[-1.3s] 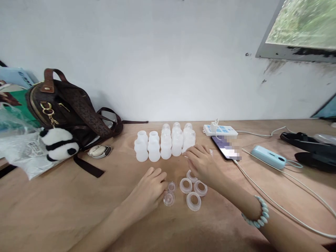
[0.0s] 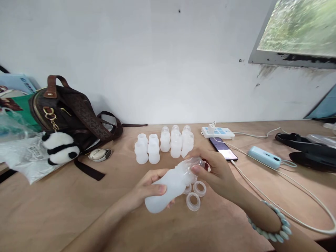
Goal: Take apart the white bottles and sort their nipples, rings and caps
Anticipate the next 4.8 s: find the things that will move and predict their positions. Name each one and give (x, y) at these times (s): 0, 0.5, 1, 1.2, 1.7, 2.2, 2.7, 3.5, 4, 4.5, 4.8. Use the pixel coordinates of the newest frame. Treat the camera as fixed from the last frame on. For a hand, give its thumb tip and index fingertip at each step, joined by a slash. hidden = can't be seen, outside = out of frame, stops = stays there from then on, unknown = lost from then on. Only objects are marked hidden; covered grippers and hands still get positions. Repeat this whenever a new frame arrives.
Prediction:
white plastic bottle: (167, 189) (166, 173) (159, 165) (160, 167) (167, 182) (164, 179) (165, 176) (155, 174) (163, 165) (163, 164) (166, 156)
clear dome cap: (195, 167) (201, 147) (208, 170) stops
translucent screw ring: (184, 173) (179, 166) (169, 156) (171, 158) (180, 175) (183, 175) (178, 170) (185, 163) (180, 167) (183, 164) (183, 163)
clear silicone nipple: hidden (185, 161) (175, 151) (177, 154) (179, 158) (181, 163) (184, 168) (185, 167) (185, 167) (189, 163) (189, 163)
left hand: (169, 189)/(181, 183) (171, 182)/(171, 162) (163, 170)/(162, 155) (164, 172)/(163, 156) (169, 186)/(174, 168) (170, 188)/(170, 167) (166, 181)/(170, 165) (155, 164)/(166, 176) (165, 170)/(167, 161) (157, 177)/(163, 181) (162, 171)/(168, 167)
right hand: (189, 162)/(187, 165) (202, 138)/(204, 147) (204, 171)/(209, 166) (200, 166)/(208, 159) (174, 171)/(180, 175) (176, 183)/(173, 170) (178, 180)/(176, 154) (187, 169)/(182, 164) (179, 172)/(175, 165) (183, 168)/(178, 161) (183, 168)/(179, 159)

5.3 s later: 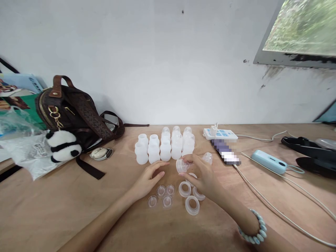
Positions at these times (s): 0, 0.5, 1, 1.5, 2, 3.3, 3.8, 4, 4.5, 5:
translucent screw ring: (181, 166) (169, 181) (174, 187) (191, 165) (192, 174) (189, 180) stops
clear silicone nipple: (186, 166) (174, 182) (167, 187) (154, 175) (148, 186) stops
white plastic bottle: (166, 137) (166, 137) (166, 137) (166, 137) (166, 137) (166, 137) (166, 137) (166, 137) (166, 120) (162, 181)
clear dome cap: (166, 130) (166, 130) (166, 130) (166, 130) (166, 130) (166, 130) (166, 130) (166, 130) (181, 109) (188, 167)
translucent screw ring: hidden hidden hidden hidden hidden hidden hidden hidden (175, 113) (180, 172)
left hand: (165, 171)/(170, 165) (174, 178)/(176, 183) (173, 187)/(170, 192) (154, 173)/(150, 178) (149, 180)/(144, 186) (145, 176)/(146, 181) (146, 174)/(148, 179) (149, 168)/(152, 172) (148, 164)/(151, 156) (162, 188)/(160, 175)
right hand: (181, 172)/(183, 165) (172, 190)/(169, 184) (172, 202)/(168, 180) (194, 168)/(185, 163) (198, 172)/(192, 174) (221, 147)/(217, 147) (205, 138)/(200, 137) (177, 129)/(173, 128) (178, 111)/(178, 105) (181, 165)/(184, 169)

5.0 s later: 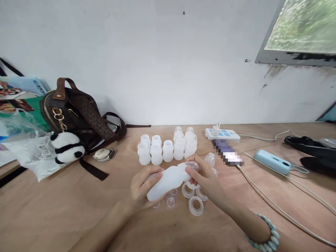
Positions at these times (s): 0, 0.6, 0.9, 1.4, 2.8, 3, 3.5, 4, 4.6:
white plastic bottle: (168, 151) (168, 151) (168, 151) (168, 151) (168, 151) (168, 151) (168, 151) (168, 151) (167, 142)
white plastic bottle: (166, 182) (151, 165) (155, 166) (165, 176) (167, 178) (167, 182) (160, 159) (166, 166) (168, 153)
clear dome cap: (192, 168) (242, 144) (224, 162) hidden hidden hidden hidden (211, 174) (211, 174)
translucent screw ring: (184, 172) (166, 157) (170, 158) (183, 169) (183, 171) (184, 175) (191, 161) (176, 180) (176, 172)
clear silicone nipple: hidden (173, 154) (178, 155) (190, 168) hidden hidden (198, 160) hidden hidden
left hand: (166, 189)/(165, 175) (152, 168)/(146, 164) (156, 170)/(150, 164) (167, 182)/(162, 169) (170, 188)/(167, 177) (169, 193)/(170, 181) (165, 169)/(166, 160) (164, 171)/(164, 175) (159, 161)/(171, 165)
right hand: (185, 165)/(187, 169) (231, 147)/(235, 140) (220, 167)/(218, 157) (186, 170)/(181, 162) (184, 179)/(175, 173) (185, 182)/(175, 179) (189, 168)/(185, 156) (173, 189)/(169, 179) (173, 178)/(170, 174)

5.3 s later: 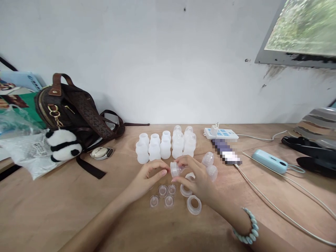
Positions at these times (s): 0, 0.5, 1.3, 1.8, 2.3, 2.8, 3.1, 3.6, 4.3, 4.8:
translucent screw ring: (174, 169) (168, 179) (196, 155) (193, 169) (195, 200) stops
clear silicone nipple: (181, 168) (174, 179) (158, 179) (155, 188) (153, 191) stops
white plastic bottle: (177, 148) (177, 148) (177, 148) (177, 148) (177, 148) (177, 148) (176, 148) (166, 178) (170, 175) (160, 167)
clear dome cap: (178, 136) (178, 136) (178, 136) (178, 136) (178, 136) (178, 136) (178, 136) (191, 164) (196, 156) (226, 164)
translucent screw ring: hidden hidden hidden hidden hidden hidden hidden (182, 168) (187, 166) (173, 156)
left hand: (169, 170)/(172, 173) (176, 177)/(170, 184) (158, 172)/(154, 179) (153, 178)/(151, 189) (155, 180)/(157, 185) (149, 181)/(159, 189) (151, 173)/(163, 173) (168, 188)/(169, 167) (170, 188)/(171, 169) (160, 174)/(160, 160)
right hand: (173, 176)/(178, 170) (169, 189)/(169, 182) (199, 158)/(192, 153) (199, 172)/(193, 173) (201, 206)/(192, 202) (189, 147)/(183, 139) (182, 141)/(177, 138) (180, 164)/(185, 164) (199, 144)/(201, 155) (222, 164)/(222, 161)

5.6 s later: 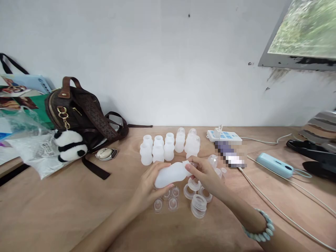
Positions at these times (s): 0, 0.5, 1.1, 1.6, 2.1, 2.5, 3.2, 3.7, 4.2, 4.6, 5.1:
white plastic bottle: (171, 174) (168, 176) (168, 174) (163, 168) (172, 170) (181, 156) (181, 153) stops
translucent screw ring: (186, 169) (187, 172) (186, 170) (198, 159) (189, 177) (185, 160) (181, 169) (170, 183) (171, 188) (172, 192) (173, 192)
clear silicone nipple: hidden hidden hidden hidden (197, 180) (194, 176) (187, 169) (176, 184) (177, 188) (180, 192) (181, 192)
left hand: (171, 182)/(172, 167) (170, 186)/(169, 170) (169, 180)/(167, 171) (161, 168)/(162, 168) (170, 179)/(169, 163) (161, 167)/(163, 158) (170, 176)/(174, 176) (176, 180)/(181, 187) (176, 186)/(178, 192) (177, 188)/(177, 190) (177, 188)/(177, 194)
right hand: (183, 164)/(186, 171) (185, 169)/(182, 171) (187, 167)/(181, 163) (196, 166)/(195, 157) (183, 181)/(185, 171) (183, 161)/(185, 158) (179, 175)/(183, 164) (175, 193)/(170, 181) (174, 200)/(173, 185) (172, 207)/(171, 184) (172, 207)/(174, 182)

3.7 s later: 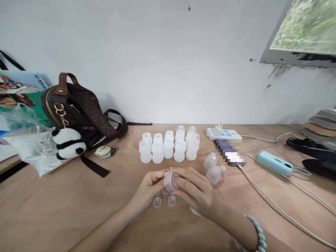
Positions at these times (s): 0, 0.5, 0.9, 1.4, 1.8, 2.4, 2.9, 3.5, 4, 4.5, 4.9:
translucent screw ring: (170, 181) (170, 185) (171, 190) (172, 190) (174, 191) (194, 162) (196, 155) (203, 189) (205, 187) stops
clear silicone nipple: (175, 182) (176, 185) (179, 190) (180, 190) (180, 190) (153, 167) (141, 190) (141, 196) stops
left hand: (176, 178)/(180, 185) (175, 183)/(177, 190) (176, 186)/(176, 188) (177, 186)/(176, 192) (175, 187)/(174, 190) (155, 162)/(152, 170) (141, 187)/(141, 192) (145, 188)/(143, 187) (147, 185)/(142, 186) unknown
right hand: (175, 190)/(170, 179) (173, 198)/(172, 183) (171, 205)/(171, 182) (171, 205)/(173, 180) (171, 203)/(175, 179) (191, 166)/(195, 154) (194, 160)/(193, 151) (207, 193)/(200, 187) (209, 190)/(204, 185) (201, 146)/(197, 140) (204, 143)/(203, 136)

